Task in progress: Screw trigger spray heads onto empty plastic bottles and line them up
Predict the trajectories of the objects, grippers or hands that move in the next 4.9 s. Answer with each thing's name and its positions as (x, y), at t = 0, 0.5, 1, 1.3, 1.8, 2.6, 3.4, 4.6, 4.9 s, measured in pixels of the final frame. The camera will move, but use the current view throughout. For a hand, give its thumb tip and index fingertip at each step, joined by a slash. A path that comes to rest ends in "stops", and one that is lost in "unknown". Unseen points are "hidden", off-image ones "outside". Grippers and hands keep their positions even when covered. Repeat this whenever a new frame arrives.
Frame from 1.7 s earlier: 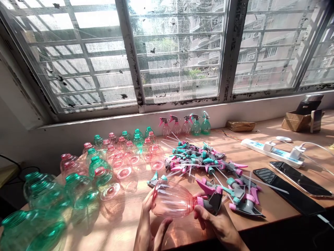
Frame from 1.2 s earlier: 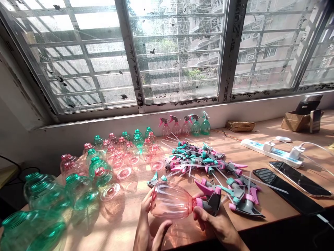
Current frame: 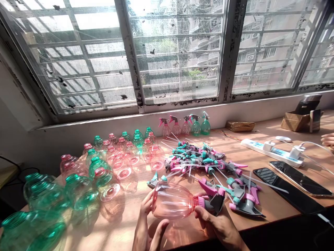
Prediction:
right hand: (196, 204)/(194, 194) (197, 202)/(195, 196) (199, 200)/(195, 189) (198, 203)/(194, 192) (197, 202)/(194, 192) (196, 204)/(194, 201) (195, 204)/(193, 205) (195, 204)/(195, 204) (198, 202)/(195, 199)

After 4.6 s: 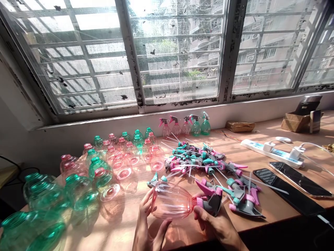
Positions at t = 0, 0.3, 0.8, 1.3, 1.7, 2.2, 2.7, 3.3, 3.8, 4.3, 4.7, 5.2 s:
right hand: (196, 204)/(195, 205) (198, 203)/(195, 199) (197, 203)/(194, 196) (197, 204)/(194, 202) (197, 204)/(195, 203) (196, 204)/(196, 213) (195, 204)/(196, 209) (195, 205)/(194, 212) (195, 205)/(195, 216) (195, 204)/(193, 206) (195, 205)/(196, 213) (195, 205)/(194, 206)

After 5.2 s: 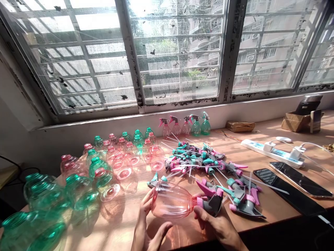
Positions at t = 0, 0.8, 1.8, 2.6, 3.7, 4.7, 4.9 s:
right hand: (195, 205)/(194, 206) (194, 206)/(193, 215) (194, 207)/(195, 216) (193, 207)/(195, 214) (194, 205)/(193, 207) (195, 204)/(194, 210) (194, 204)/(194, 214)

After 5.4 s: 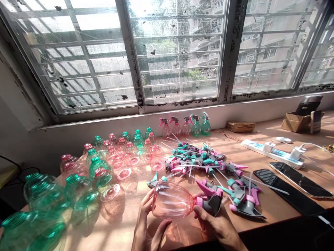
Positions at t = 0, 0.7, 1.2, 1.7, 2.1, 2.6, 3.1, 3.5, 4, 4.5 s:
right hand: (195, 204)/(193, 206) (195, 204)/(193, 206) (196, 204)/(194, 205) (196, 204)/(194, 204) (196, 203)/(193, 202) (195, 204)/(194, 208) (194, 204)/(194, 211) (195, 204)/(192, 203) (197, 202)/(194, 199) (198, 202)/(194, 193)

